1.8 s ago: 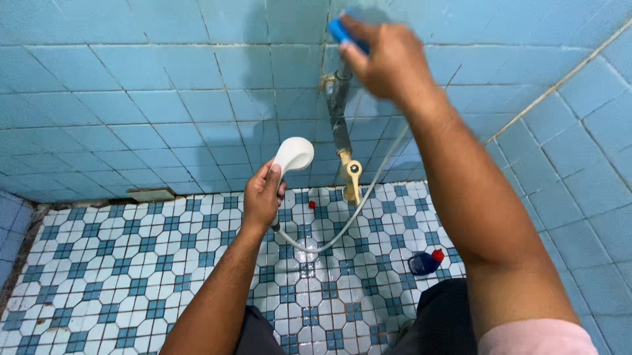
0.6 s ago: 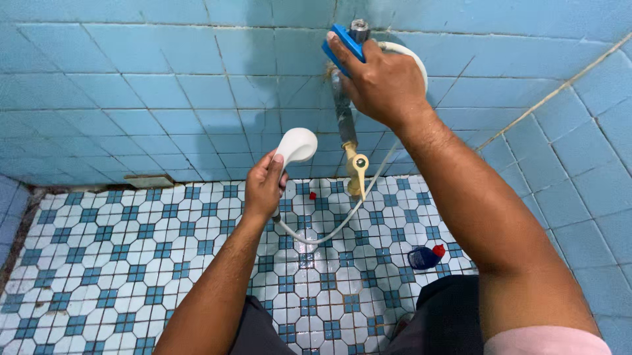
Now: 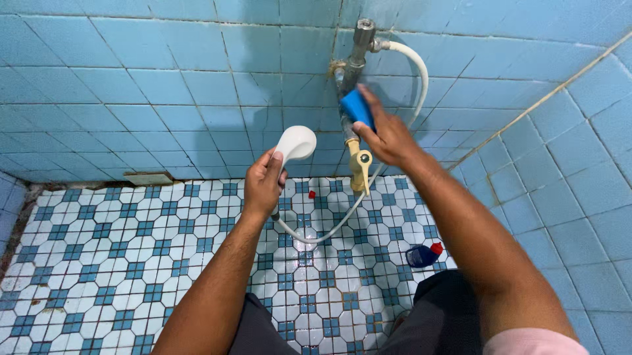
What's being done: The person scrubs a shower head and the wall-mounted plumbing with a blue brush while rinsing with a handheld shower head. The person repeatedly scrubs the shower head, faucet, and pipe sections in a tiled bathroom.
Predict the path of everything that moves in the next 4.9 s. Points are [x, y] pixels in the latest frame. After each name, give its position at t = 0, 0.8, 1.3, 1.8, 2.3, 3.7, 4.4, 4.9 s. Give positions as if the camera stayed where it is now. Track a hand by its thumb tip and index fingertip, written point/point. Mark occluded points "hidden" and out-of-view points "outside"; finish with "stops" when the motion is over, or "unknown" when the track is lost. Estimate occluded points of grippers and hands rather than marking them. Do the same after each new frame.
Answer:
blue scrub brush: [357, 109] [360, 72] [367, 73] [368, 90] [359, 102] hidden [349, 112] [352, 126]
right hand: [353, 123]/[358, 87] [368, 55]/[359, 74] [374, 62]/[363, 78] [377, 69]/[365, 79] [365, 84]/[359, 91] [341, 132]/[346, 129] [345, 129]/[341, 101] [353, 125]/[354, 105]

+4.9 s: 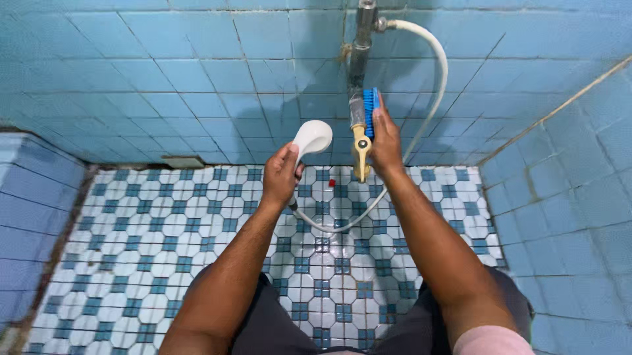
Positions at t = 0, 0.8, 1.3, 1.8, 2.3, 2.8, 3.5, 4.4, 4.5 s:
white handheld shower head with hose: [310, 140] [295, 147] [303, 150] [302, 150] [302, 149] [304, 150] [315, 147] [313, 143] [310, 139]
blue scrub brush: [371, 112] [347, 136] [360, 140] [356, 138] [352, 139] [357, 139] [361, 152] [364, 119] [367, 104]
left hand: [293, 148]/[303, 143] [280, 152]/[293, 156] [287, 155]/[302, 159] [286, 154]/[300, 160] [286, 155]/[299, 160] [287, 157]/[301, 160] [301, 157]/[311, 151] [298, 150]/[306, 143] [295, 148]/[304, 139]
right hand: [372, 111]/[375, 90] [355, 121]/[351, 146] [361, 153]/[360, 121] [356, 144]/[362, 113] [354, 153]/[366, 125] [363, 158]/[367, 128] [357, 165]/[374, 136] [370, 118]/[369, 98] [374, 99]/[372, 91]

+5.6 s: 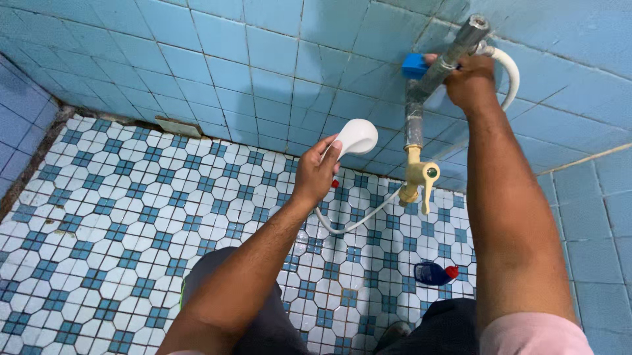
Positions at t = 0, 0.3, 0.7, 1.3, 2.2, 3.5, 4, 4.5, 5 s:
blue scrub brush: [419, 67] [425, 69] [430, 85] [397, 112] [406, 94] [437, 108] [426, 78] [451, 109] hidden
right hand: [431, 64]/[430, 59] [440, 66]/[441, 80] [442, 85]/[439, 103] [413, 105]/[385, 108] [430, 101]/[411, 105] [445, 118]/[444, 98] [441, 88]/[430, 78] [457, 127]/[457, 99] [417, 97]/[423, 97]

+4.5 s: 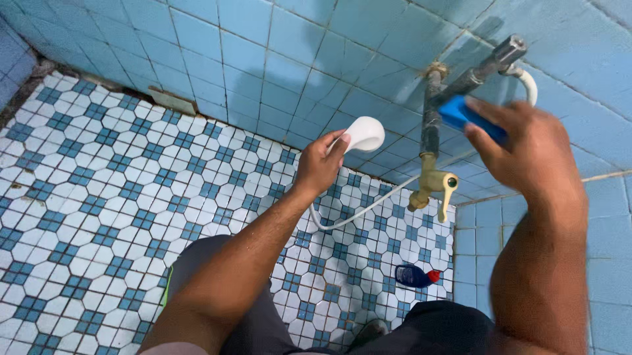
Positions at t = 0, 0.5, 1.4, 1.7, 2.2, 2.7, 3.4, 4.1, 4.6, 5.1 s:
blue scrub brush: [470, 118] hidden hidden hidden [421, 106] [411, 110] [481, 64] [494, 75] [451, 105] [495, 66]
right hand: [474, 137]/[478, 108] [433, 101]/[438, 102] [439, 74]/[448, 77] [414, 100]/[431, 110] [429, 133]/[438, 139] [418, 124]/[426, 89] [462, 87]/[467, 56] [479, 98]/[475, 67] [447, 123]/[436, 98] [478, 94]/[475, 67]

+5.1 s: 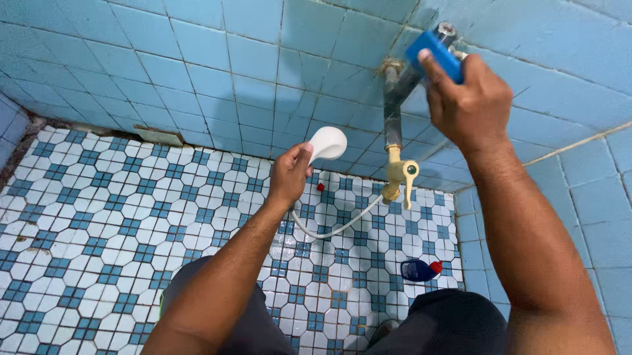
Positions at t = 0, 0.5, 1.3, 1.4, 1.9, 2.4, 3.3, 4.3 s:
white handheld shower head with hose: [324, 146] [326, 147] [325, 147] [324, 148] [320, 149] [313, 154] [304, 159] [299, 154]
blue scrub brush: [434, 56] [440, 53] [461, 27] [462, 28] [418, 116] [384, 118] [394, 88] [380, 95]
left hand: [311, 148]/[318, 147] [312, 147]/[320, 148] [310, 150]/[317, 150] [311, 149]/[317, 147] [305, 150]/[314, 152] [297, 156]/[306, 160] [290, 160]/[300, 167] [284, 156]/[293, 164]
right hand: [426, 84]/[415, 60] [437, 83]/[435, 44] [457, 48]/[460, 19] [469, 26]/[456, 11] [415, 133]/[439, 103] [389, 121]/[394, 104] [395, 97]/[407, 75] [383, 105]/[385, 89]

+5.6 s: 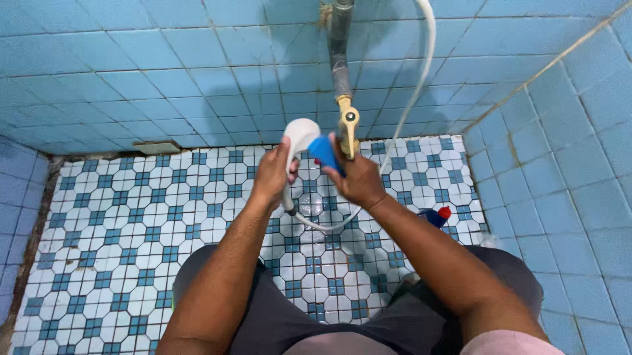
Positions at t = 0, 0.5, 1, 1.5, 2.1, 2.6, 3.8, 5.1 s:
blue scrub brush: [326, 155] [347, 150] [347, 137] [357, 118] [351, 120] [351, 118] [342, 214] [341, 176]
left hand: [285, 138]/[299, 156] [282, 133]/[298, 145] [280, 135]/[296, 149] [278, 136]/[294, 150] [276, 138]/[292, 151] [276, 137]/[291, 150] [309, 150]/[317, 155] [283, 139]/[291, 144]
right hand: [327, 170]/[335, 136] [343, 164]/[368, 124] [329, 152]/[343, 105] [342, 139]/[338, 97] [336, 146]/[331, 99] [346, 114]/[338, 85] [351, 146]/[336, 137] [337, 176]/[348, 175]

